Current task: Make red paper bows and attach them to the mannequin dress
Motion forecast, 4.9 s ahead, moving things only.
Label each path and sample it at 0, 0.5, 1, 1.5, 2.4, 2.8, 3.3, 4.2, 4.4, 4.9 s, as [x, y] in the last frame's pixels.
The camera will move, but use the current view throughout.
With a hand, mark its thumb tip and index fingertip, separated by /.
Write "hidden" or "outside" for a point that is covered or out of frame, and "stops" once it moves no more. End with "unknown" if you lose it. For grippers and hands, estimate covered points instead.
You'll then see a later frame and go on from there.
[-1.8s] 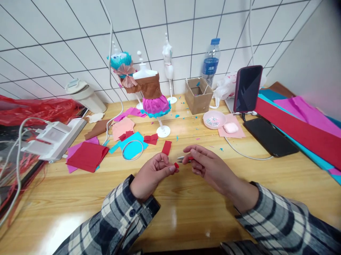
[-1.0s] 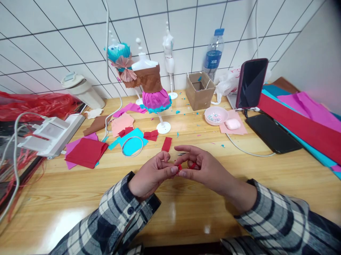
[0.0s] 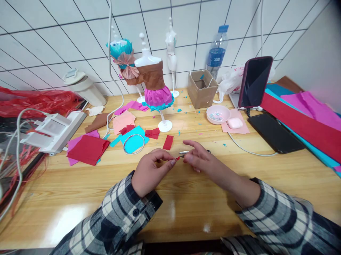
thin red paper strip: [192, 163] [185, 166] [184, 167] [183, 162] hidden hidden hidden hidden hidden hidden
left hand: [176, 161]/[175, 163] [176, 168]/[180, 167] [177, 163]/[177, 161] [181, 161]/[179, 160] [177, 160]/[176, 163] [176, 160]/[176, 163] [179, 161]/[180, 163] [175, 160]/[176, 161] [177, 160]/[176, 163] [179, 160]/[180, 164]
right hand: [185, 157]/[184, 142] [189, 168]/[182, 141] [185, 165]/[178, 152] [184, 165]/[181, 160] [179, 161]/[181, 162] [178, 160]/[181, 163] [180, 159]/[182, 166] [185, 164]/[178, 149] [182, 164]/[180, 157] [180, 162]/[181, 159]

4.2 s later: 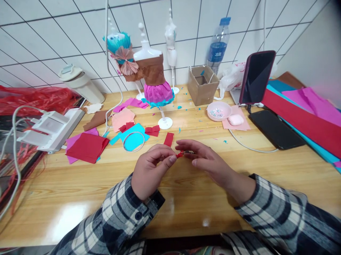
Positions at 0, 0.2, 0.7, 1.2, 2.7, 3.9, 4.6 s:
left hand: [177, 157]/[177, 159] [178, 157]/[177, 160] [181, 157]/[181, 161] [180, 160]/[181, 157] [182, 161]/[183, 163] stops
right hand: [187, 161]/[179, 146] [183, 161]/[181, 154] [182, 159]/[182, 156] [183, 157]/[184, 156] [181, 160]/[182, 158] [183, 162]/[188, 163] [184, 160]/[184, 160]

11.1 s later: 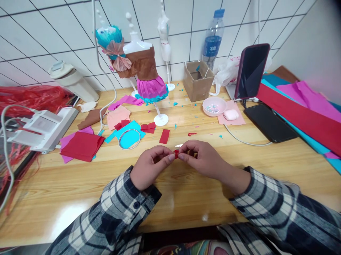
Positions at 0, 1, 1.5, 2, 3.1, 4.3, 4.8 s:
right hand: [180, 157]/[180, 158] [179, 163]/[180, 163] [176, 160]/[180, 159] [177, 164]/[179, 162] [178, 156]/[180, 157] stops

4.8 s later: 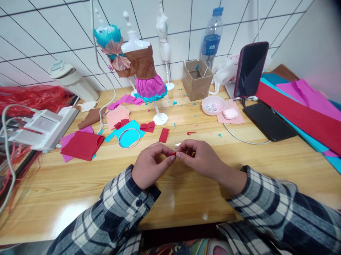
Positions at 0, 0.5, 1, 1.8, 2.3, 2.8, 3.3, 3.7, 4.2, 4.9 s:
small red paper bow: [175, 154] [173, 153] [172, 153] [172, 168] [172, 165] [175, 154] stops
thin white tape roll: [129, 138] [129, 138] [129, 138] [129, 138] [129, 138] [129, 138] [131, 136] [133, 130] [165, 145] [164, 147]
left hand: [176, 156]/[173, 157] [173, 155]/[171, 158] [173, 154]/[171, 157] [160, 165]/[169, 170] [164, 160]/[169, 162] [131, 155]/[128, 149] [132, 145]/[130, 147] [130, 142]/[130, 141] [166, 162]/[171, 159] [167, 163]/[172, 162]
right hand: [177, 155]/[179, 157] [177, 154]/[176, 153] [177, 154]/[177, 155] [177, 165]/[175, 165] [179, 162]/[176, 164] [184, 152]/[179, 154] [187, 146]/[183, 147] [186, 144]/[182, 141] [173, 159]/[175, 147] [173, 163]/[178, 161]

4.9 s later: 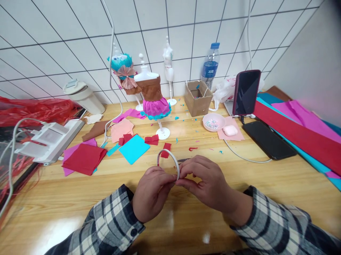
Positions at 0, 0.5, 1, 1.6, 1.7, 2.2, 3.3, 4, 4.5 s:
thin white tape roll: [168, 165] [168, 162] [169, 171] [171, 169] [171, 170] [177, 169] stops
left hand: [171, 182]/[177, 181] [167, 181]/[170, 168] [172, 196]/[179, 195] [173, 189]/[177, 192] [173, 190]/[177, 195] [173, 189]/[180, 190] [175, 187]/[182, 185] [178, 189]/[183, 185] [174, 184]/[182, 183]
right hand: [178, 183]/[182, 181] [183, 174]/[180, 168] [180, 183]/[177, 173] [182, 180]/[177, 172] [182, 180]/[178, 172] [182, 168]/[177, 175] [178, 185]/[173, 185] [179, 185]/[174, 185] [184, 177]/[178, 180]

